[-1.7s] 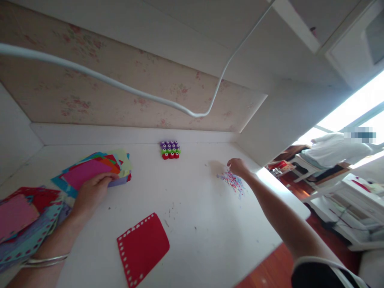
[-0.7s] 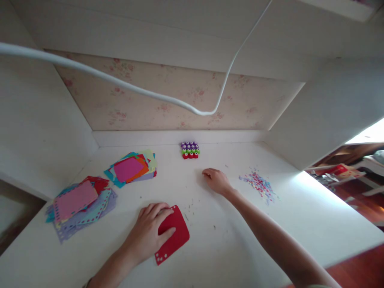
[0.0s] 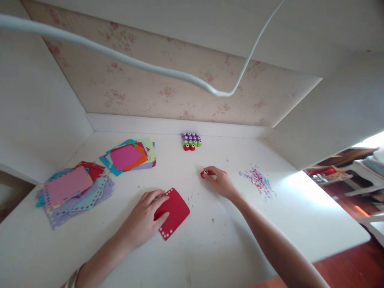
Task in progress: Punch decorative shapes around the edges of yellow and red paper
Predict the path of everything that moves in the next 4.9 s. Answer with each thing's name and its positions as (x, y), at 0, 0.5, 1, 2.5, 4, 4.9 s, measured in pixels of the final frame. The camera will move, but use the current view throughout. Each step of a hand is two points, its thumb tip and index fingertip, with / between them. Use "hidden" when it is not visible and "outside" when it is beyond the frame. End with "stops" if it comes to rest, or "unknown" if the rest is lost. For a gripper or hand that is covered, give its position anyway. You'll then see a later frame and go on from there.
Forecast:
red paper sheet with punched edges: (172, 213) (183, 200) (185, 199) (184, 199) (188, 182) (202, 182)
small red craft punch: (205, 174) (205, 195) (204, 193) (204, 193) (202, 216) (190, 203)
left hand: (166, 210)/(170, 197) (182, 192)/(182, 185) (182, 192)/(182, 185) (183, 193)/(183, 186) (193, 215)/(205, 211) (184, 207)/(193, 194)
right hand: (205, 174)/(204, 171) (206, 195)/(202, 191) (206, 197)/(199, 191) (204, 189)/(201, 196) (205, 177)/(205, 174) (209, 181)/(208, 171)

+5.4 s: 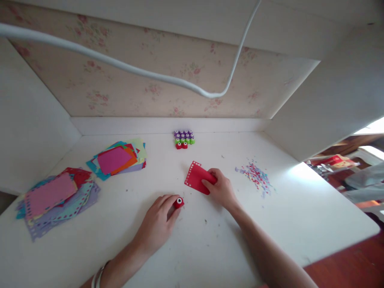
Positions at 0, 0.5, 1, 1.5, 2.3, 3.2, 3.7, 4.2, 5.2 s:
red paper sheet with punched edges: (201, 178) (193, 182) (191, 184) (190, 185) (187, 191) (190, 200) stops
left hand: (178, 207)/(181, 198) (174, 202)/(175, 193) (175, 202)/(175, 192) (174, 202)/(174, 192) (174, 202)/(175, 193) (175, 205)/(179, 195) (175, 204)/(179, 195) (178, 196)/(181, 193) (175, 195)/(177, 198)
right hand: (205, 181)/(206, 171) (197, 187)/(197, 177) (196, 189)/(196, 180) (195, 191)/(195, 181) (195, 201)/(187, 194) stops

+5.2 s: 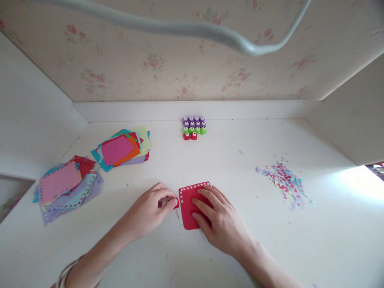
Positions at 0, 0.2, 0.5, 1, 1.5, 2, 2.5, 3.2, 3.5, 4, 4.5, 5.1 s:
red paper sheet with punched edges: (196, 205) (196, 204) (196, 206) (200, 208) (200, 208) (198, 207) (209, 190) (207, 186) (207, 187) (205, 189) (200, 187) (199, 188)
small red craft punch: (174, 203) (164, 204) (170, 206) (220, 176) (243, 167) stops
small red craft punch: (187, 136) (187, 136) (187, 136) (187, 136) (187, 136) (187, 135) (179, 148) (184, 184) (183, 184) (184, 186) (186, 189) (186, 189)
left hand: (175, 199)/(178, 202) (166, 206)/(169, 201) (170, 214)/(173, 198) (188, 210)/(192, 198) (181, 195)/(186, 190) (183, 145)/(189, 137) (175, 151)/(184, 148) (180, 187)/(184, 178) (180, 188)/(184, 180) (181, 191)/(187, 182) (182, 194)/(185, 183) (181, 191)/(185, 183)
right hand: (198, 213)/(192, 202) (200, 212)/(193, 201) (198, 217)/(190, 201) (225, 182)/(223, 174) (240, 174)/(243, 165) (206, 206)/(210, 177) (221, 186)/(220, 168) (217, 181)/(212, 180) (217, 181)/(212, 181) (215, 185)/(209, 183) (212, 192)/(207, 180) (208, 195)/(202, 186)

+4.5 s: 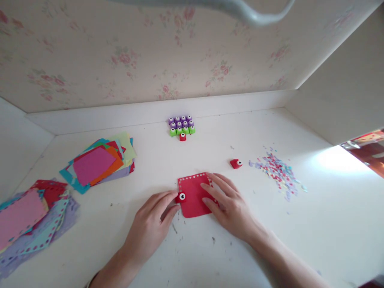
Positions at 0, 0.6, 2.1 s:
left hand: (176, 207)/(179, 194) (175, 203)/(178, 193) (182, 194)/(183, 198)
right hand: (209, 198)/(202, 186) (205, 201)/(198, 193) (206, 204)/(199, 196)

